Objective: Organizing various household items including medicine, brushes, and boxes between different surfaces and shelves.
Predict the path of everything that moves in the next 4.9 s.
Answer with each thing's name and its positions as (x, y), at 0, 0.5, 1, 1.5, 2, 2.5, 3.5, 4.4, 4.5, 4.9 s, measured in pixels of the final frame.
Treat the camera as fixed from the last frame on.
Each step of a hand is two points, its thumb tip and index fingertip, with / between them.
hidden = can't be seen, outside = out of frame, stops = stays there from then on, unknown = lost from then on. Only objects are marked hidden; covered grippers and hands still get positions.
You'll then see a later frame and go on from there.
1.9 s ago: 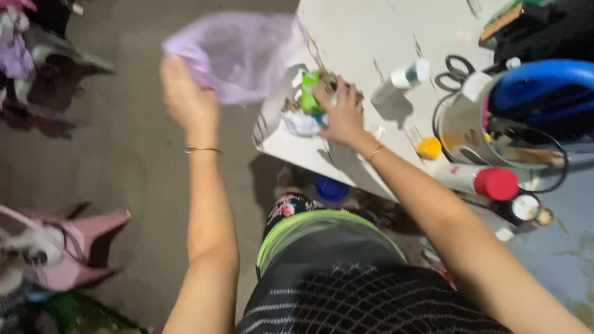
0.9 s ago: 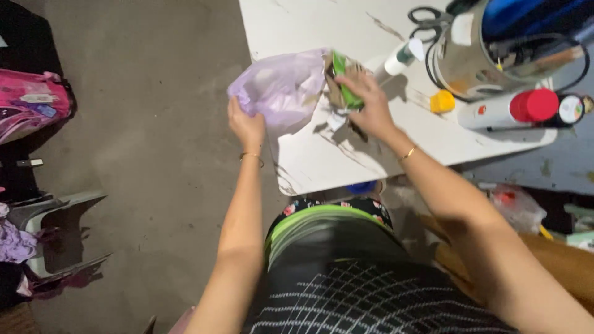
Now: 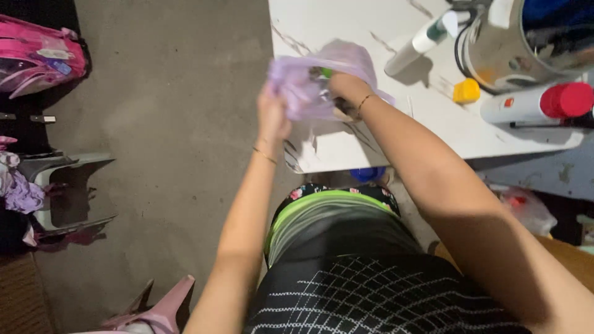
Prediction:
purple plastic bag: (320, 79) (326, 94) (337, 96) (343, 94) (320, 77) (328, 87) (323, 90) stops
bunch of green packaging and cardboard scraps: (327, 88) (338, 114) stops
clear plastic wrapper: hidden (392, 115) (425, 121) hidden hidden hidden hidden hidden hidden hidden
left hand: (287, 99)/(286, 72) (308, 98)/(307, 62) (310, 92)/(311, 68) (344, 101)/(343, 80) (334, 73)/(317, 50) (347, 111)/(327, 80) (578, 63)/(582, 37) outside/(592, 49) outside (473, 84)/(473, 74)
right hand: (332, 91)/(332, 79) (395, 127)/(410, 114) (423, 131)/(437, 121) (340, 109)/(340, 97) (358, 123)/(357, 81) outside (569, 67)/(565, 66) outside outside outside

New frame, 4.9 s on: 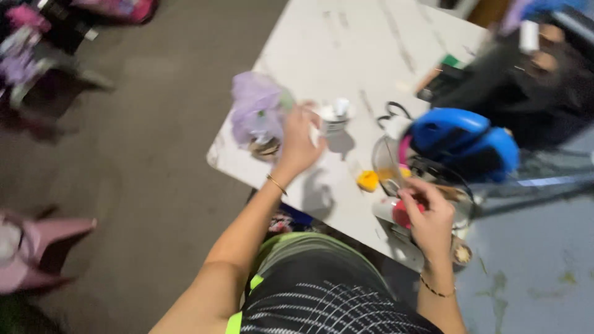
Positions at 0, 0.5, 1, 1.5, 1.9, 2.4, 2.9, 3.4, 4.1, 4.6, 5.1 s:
purple plastic bag: (260, 114) (269, 116) (277, 95) (266, 109) stops
small jar with flower lid: (459, 252) (459, 252) (459, 252) (459, 252) (459, 252) (459, 248) (485, 201) stops
black bottle with white-labelled cap: (408, 246) (408, 246) (408, 246) (408, 246) (408, 246) (408, 246) (408, 246) (408, 246) (428, 232) (452, 286) (480, 240)
left hand: (321, 139)/(317, 128) (239, 129)/(238, 119) (241, 111)/(244, 107) (256, 128)/(264, 111) (336, 193)/(350, 175) (364, 210)/(370, 190) (358, 220)/(362, 197) (362, 218)/(364, 197) (398, 235)/(432, 209) (397, 222)/(425, 212) (398, 224)/(425, 214)
right hand: (403, 193)/(408, 182) (271, 162)/(267, 161) (269, 112)/(275, 109) (310, 209)/(323, 192) (416, 279)/(436, 276) (448, 251)/(488, 244) (471, 208)/(503, 202) (467, 218)/(520, 218) (398, 227)/(440, 247) (422, 273)/(456, 299) (445, 227)/(484, 249)

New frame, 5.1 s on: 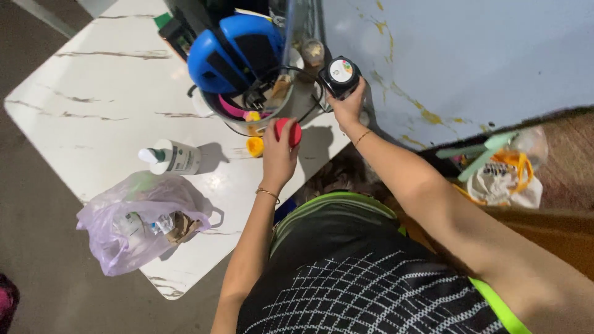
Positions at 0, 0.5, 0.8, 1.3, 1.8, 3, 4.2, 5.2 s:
white bottle with red cap: (287, 133) (286, 138) (290, 137) (326, 124) (320, 121) (362, 103) (360, 95) (360, 95)
grey cooker pot: (246, 95) (246, 95) (246, 95) (246, 95) (246, 95) (246, 95) (263, 112) (273, 131)
blue tennis trainer with ball: (237, 53) (237, 53) (237, 53) (237, 53) (237, 53) (237, 53) (237, 53) (246, 95)
left hand: (297, 145)/(293, 119) (297, 156)/(266, 129) (303, 149)/(277, 124) (328, 134)/(303, 97) (329, 112)/(322, 87) (267, 145)/(268, 141) (234, 139)/(206, 133) (212, 126)/(185, 91)
right hand: (327, 96)/(358, 72) (335, 108)/(356, 93) (312, 159)/(313, 142) (322, 147)/(321, 117) (319, 146)/(312, 107) (343, 114)/(371, 94) (313, 109)/(307, 81) (307, 141)/(303, 128)

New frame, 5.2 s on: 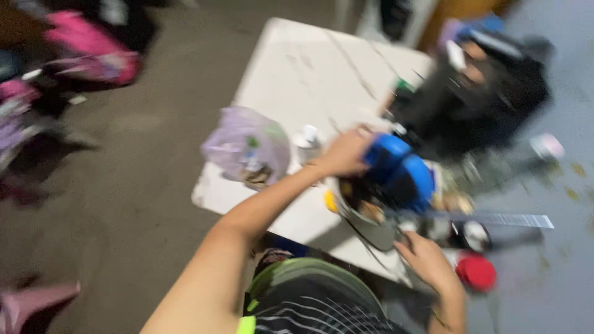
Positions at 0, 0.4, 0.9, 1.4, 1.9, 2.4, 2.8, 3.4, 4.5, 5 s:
grey cooker pot: (373, 206) (376, 190) stops
blue tennis trainer with ball: (397, 173) (396, 176) (398, 136) (379, 110) (340, 104) (308, 85) (311, 103) stops
black power cord: (373, 213) (373, 213) (373, 213) (373, 213) (373, 213) (373, 213) (371, 206) (371, 195) stops
black hairbrush: hidden hidden hidden hidden hidden (370, 146) (370, 146) (370, 146) hidden (456, 127)
left hand: (365, 163)/(381, 133) (380, 165)/(410, 144) (380, 135)/(399, 95) (301, 74)/(317, 75) (302, 107)/(304, 96) (295, 82)/(294, 76) (298, 101)/(287, 96) (314, 55)/(311, 36) (354, 157)/(356, 150) (345, 165)/(350, 157)
right hand: (397, 244)/(402, 234) (396, 196)/(425, 157) (407, 158)/(444, 132) (395, 141)/(433, 118) (340, 161)/(329, 155) (415, 232)/(420, 223) (384, 228)/(405, 218) (385, 209)/(388, 206) (392, 194)/(406, 177) (475, 142)/(478, 134)

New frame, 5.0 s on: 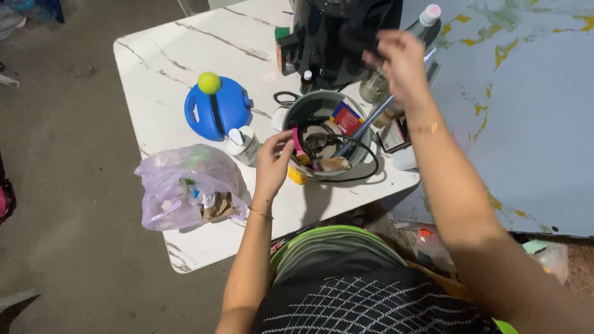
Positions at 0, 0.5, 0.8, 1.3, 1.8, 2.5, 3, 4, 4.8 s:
black hairbrush: (357, 42) (328, 55) (336, 97) (322, 104) (325, 96) (286, 154) (252, 220) (261, 151) (226, 206)
pink headband: (298, 145) (298, 145) (298, 145) (298, 145) (298, 145) (298, 145) (297, 134) (385, 91) (315, 123)
cosmetic tube with tan end: (331, 164) (331, 164) (331, 164) (331, 164) (331, 164) (331, 164) (331, 164) (329, 143) (244, 170)
left hand: (293, 142)/(292, 132) (264, 160)/(263, 153) (277, 146)/(277, 138) (303, 114)/(303, 114) (319, 86)/(319, 79) (274, 120)/(279, 121) (243, 185)/(250, 182) (305, 141)/(308, 139) (238, 185)/(240, 182)
right hand: (381, 45)/(379, 37) (355, 45)/(354, 39) (349, 94)/(348, 86) (338, 99)/(333, 89) (332, 86)/(324, 75) (297, 114)/(293, 112) (301, 144)/(298, 140) (405, 92)/(402, 80) (321, 125)/(319, 119)

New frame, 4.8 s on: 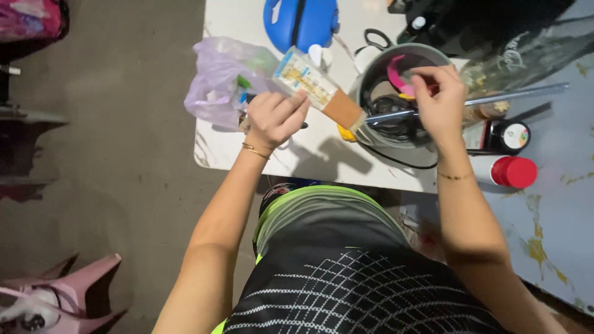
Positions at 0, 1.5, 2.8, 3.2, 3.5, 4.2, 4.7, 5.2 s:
black hairbrush: (278, 119) (184, 130) (309, 147) (344, 149) (343, 148) (340, 150) stops
pink headband: (401, 79) (414, 91) (414, 91) (414, 91) (414, 91) (414, 91) (414, 91) (408, 92)
cosmetic tube with tan end: (318, 89) (250, 105) (238, 101) stops
long clear blue ruler: (469, 103) (469, 103) (460, 106) (456, 110) (470, 98) (462, 33) (444, 39) (444, 39)
left hand: (302, 103)/(307, 100) (195, 108)/(166, 85) (338, 124)/(333, 114) (371, 123)/(352, 94) (370, 124)/(354, 92) stops
right hand: (413, 82)/(414, 75) (261, 117)/(256, 110) (476, 106)/(476, 105) (465, 111)/(481, 102) (475, 94)/(499, 83) (476, 19)/(492, 4) (453, 60)/(473, 39) (431, 105)/(432, 104)

